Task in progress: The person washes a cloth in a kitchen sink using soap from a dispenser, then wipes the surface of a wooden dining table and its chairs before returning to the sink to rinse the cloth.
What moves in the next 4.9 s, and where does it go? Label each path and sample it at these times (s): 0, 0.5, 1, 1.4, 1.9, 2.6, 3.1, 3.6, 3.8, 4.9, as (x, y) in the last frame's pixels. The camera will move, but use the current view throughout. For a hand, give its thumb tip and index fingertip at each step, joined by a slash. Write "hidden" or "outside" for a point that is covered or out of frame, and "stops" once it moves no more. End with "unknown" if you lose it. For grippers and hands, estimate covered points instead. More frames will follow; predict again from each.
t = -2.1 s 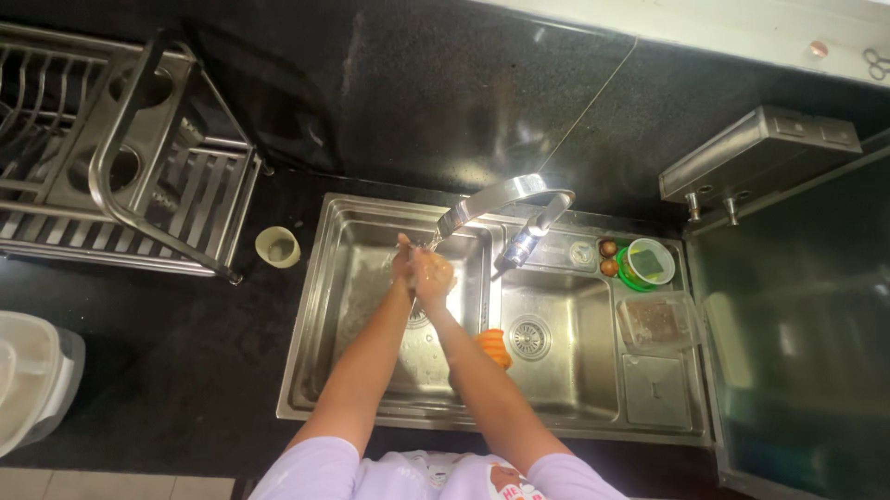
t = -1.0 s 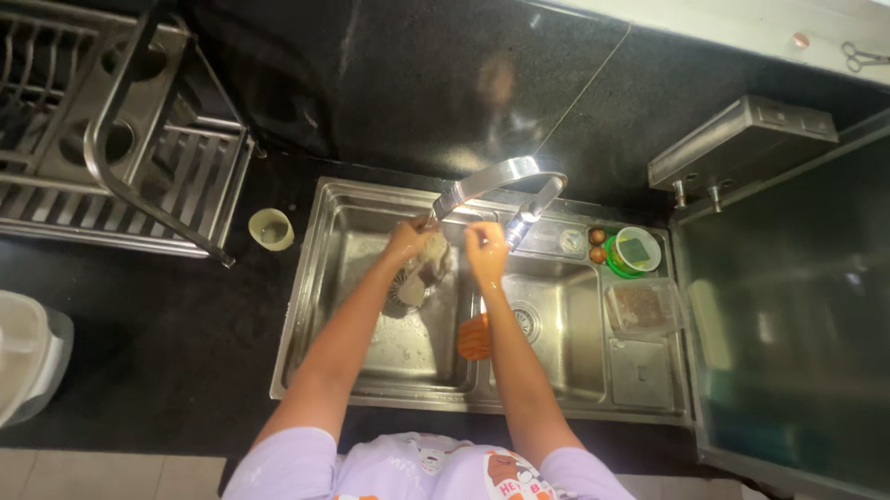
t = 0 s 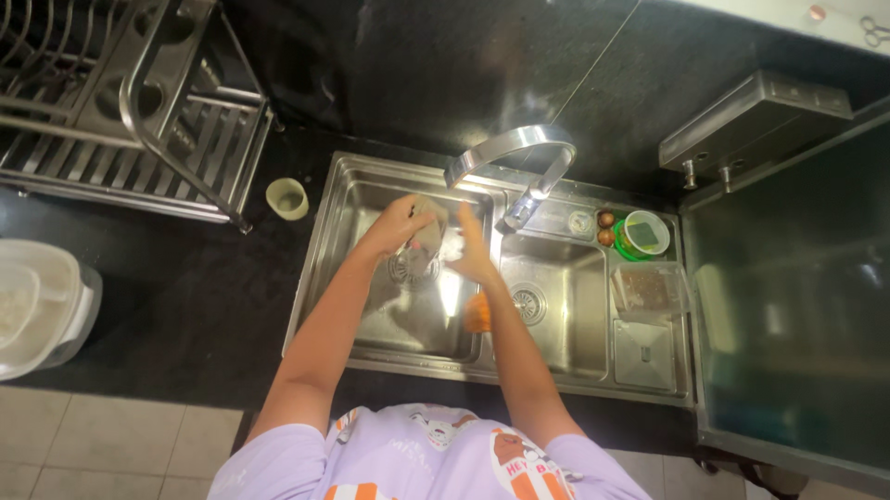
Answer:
beige cloth: (424, 236) (391, 262) (437, 262) (420, 276) (437, 261) (425, 311) (418, 311) (421, 258) (424, 253) (434, 205)
chrome faucet lever: (508, 225) (508, 225) (508, 225) (508, 225) (508, 225) (508, 225) (508, 225) (508, 225) (508, 225) (518, 210)
left hand: (432, 217)/(435, 212) (393, 275)/(388, 259) (430, 274)/(433, 250) (412, 246)/(427, 242) (445, 262)/(446, 261) (445, 339)/(444, 338) (440, 335)/(440, 332) (394, 244)/(396, 240) (402, 232)/(416, 239) (439, 208)/(441, 205)
right hand: (444, 261)/(462, 205) (409, 263)/(398, 221) (457, 251)/(435, 242) (399, 283)/(399, 271) (427, 247)/(433, 216) (406, 296)/(406, 301) (394, 293)/(389, 296) (439, 243)/(432, 235) (448, 228)/(444, 223) (490, 207)/(493, 191)

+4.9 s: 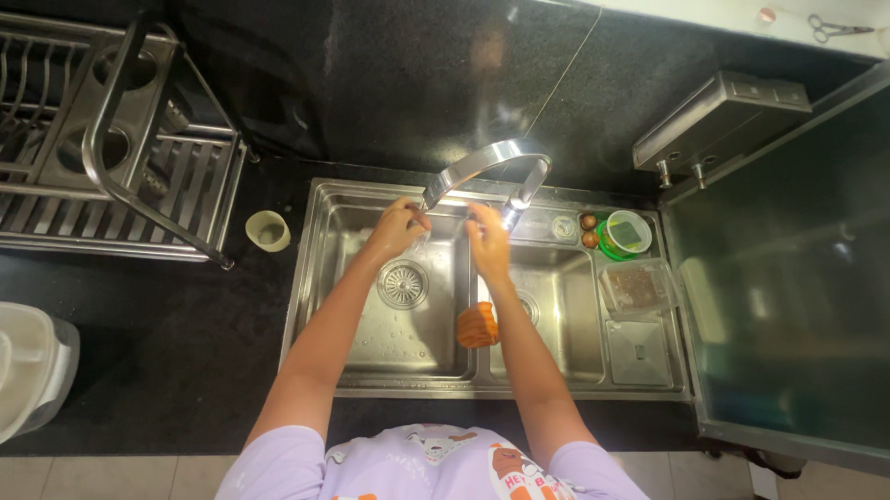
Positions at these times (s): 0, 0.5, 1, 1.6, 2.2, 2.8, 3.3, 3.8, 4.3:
beige cloth: (419, 226) (425, 236) (433, 242) (404, 230) (420, 247) (414, 236) (424, 243) (393, 263) (420, 270)
chrome faucet lever: (502, 225) (491, 238) (491, 238) (491, 238) (491, 238) (502, 231) (508, 219) (490, 238) (490, 238)
left hand: (423, 229)/(425, 225) (407, 242)/(405, 215) (409, 243)/(406, 234) (381, 198)/(409, 204) (422, 219)/(428, 226) (420, 219)/(418, 213) (410, 212)/(417, 217) (355, 249)/(371, 246) (404, 290)/(401, 275)
right hand: (474, 224)/(476, 207) (452, 203)/(446, 199) (443, 208)/(438, 194) (412, 220)/(414, 222) (425, 216)/(427, 220) (506, 233)/(505, 225) (511, 218)/(516, 209) (428, 272)/(444, 231) (443, 278)/(432, 239)

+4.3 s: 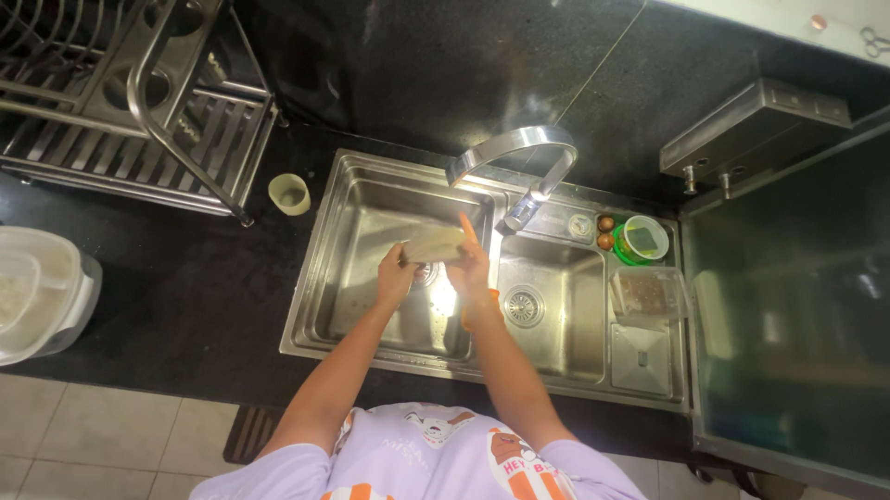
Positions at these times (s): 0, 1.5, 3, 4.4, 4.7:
beige cloth: (434, 246) (441, 268) (381, 331) outside outside
left hand: (416, 265)/(414, 250) (456, 268)/(455, 273) (377, 332)/(376, 320) outside outside
right hand: (455, 255)/(449, 216) (425, 253)/(417, 252) (373, 295)/(364, 323) outside outside

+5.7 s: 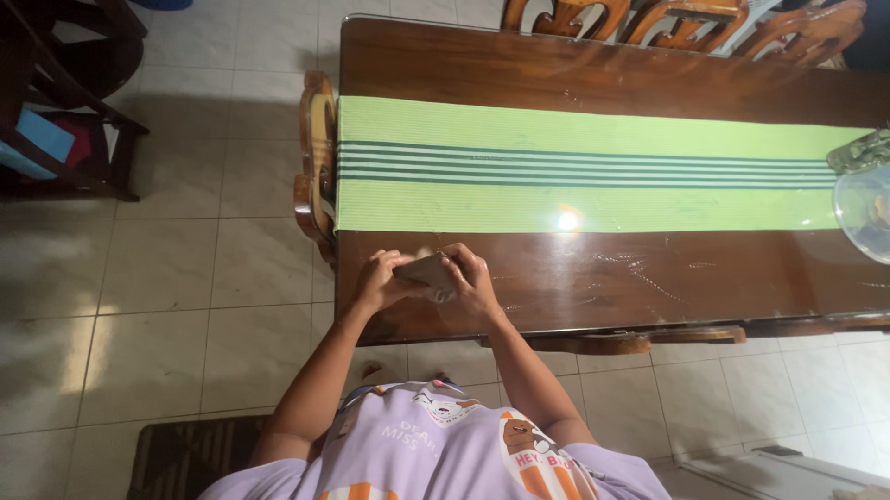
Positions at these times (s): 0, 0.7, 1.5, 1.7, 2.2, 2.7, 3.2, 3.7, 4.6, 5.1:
beige cloth: (427, 274) (473, 281) (424, 286) (416, 278) (412, 272) (417, 256) (419, 238) (414, 266) (399, 295) (448, 279)
left hand: (429, 287)/(420, 258) (406, 279)/(402, 263) (404, 239)/(426, 246) (376, 236)/(401, 239) (384, 241)/(411, 244) (384, 240)/(385, 243) (352, 230)/(348, 224) (354, 271)/(351, 260) (316, 296)/(313, 286) (363, 267)/(364, 265)
right hand: (444, 259)/(443, 259) (491, 245)/(483, 247) (483, 259)/(437, 270) (462, 289)/(442, 277) (459, 263)/(441, 266) (468, 263)/(468, 262) (496, 235)/(496, 236) (482, 271)/(483, 259) (366, 339)/(345, 313) (427, 295)/(431, 268)

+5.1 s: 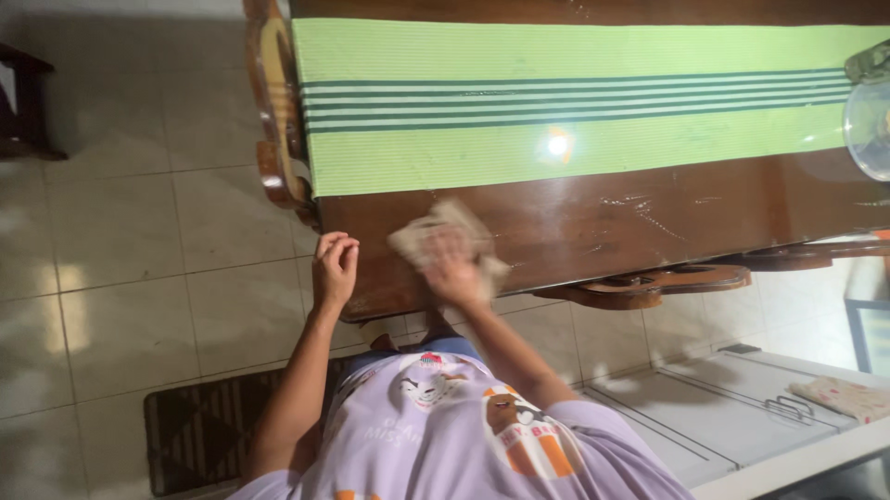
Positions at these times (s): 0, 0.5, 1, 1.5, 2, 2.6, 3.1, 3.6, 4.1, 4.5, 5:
beige cloth: (448, 247) (462, 247) (396, 135) (407, 198) (499, 128) (510, 75) (381, 137) (449, 59) (435, 236) (592, 209) (467, 249)
left hand: (354, 248)/(354, 245) (328, 245)/(329, 242) (305, 265)/(304, 261) (361, 213)/(360, 204) (368, 177)/(350, 166) (371, 179)/(350, 167) (370, 182)/(347, 169) (369, 181)/(348, 170) (372, 183)/(352, 171) (376, 182)/(359, 172) (467, 252)/(463, 231)
right hand: (426, 266)/(428, 237) (435, 267)/(430, 235) (377, 153)/(366, 119) (389, 228)/(367, 200) (468, 126)/(475, 95) (494, 71)/(508, 38) (358, 155)/(340, 121) (430, 60)/(432, 29) (408, 260)/(394, 231) (573, 190)/(595, 171) (443, 252)/(442, 224)

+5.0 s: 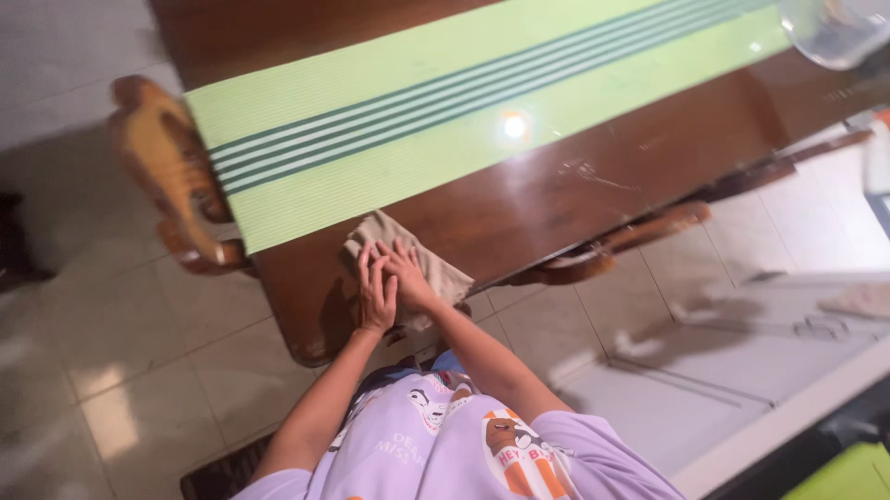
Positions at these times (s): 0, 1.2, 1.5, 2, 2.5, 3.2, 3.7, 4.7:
beige cloth: (406, 269) (563, 191) (509, 154) (656, 173) (521, 106) (612, 177) (709, 138) (707, 125)
left hand: (394, 276)/(387, 256) (591, 202)/(568, 167) (532, 147)/(506, 123) (662, 198)/(677, 178) (548, 103)/(531, 84) (624, 200)/(633, 178) (728, 151)/(736, 130) (721, 143)/(727, 120)
right hand: (383, 278)/(374, 251) (739, 196)/(748, 170) (739, 166)/(741, 143) (761, 123)/(754, 105) (774, 113)/(761, 98) (751, 113)/(739, 100) (803, 107)/(799, 90) (796, 128)/(787, 116)

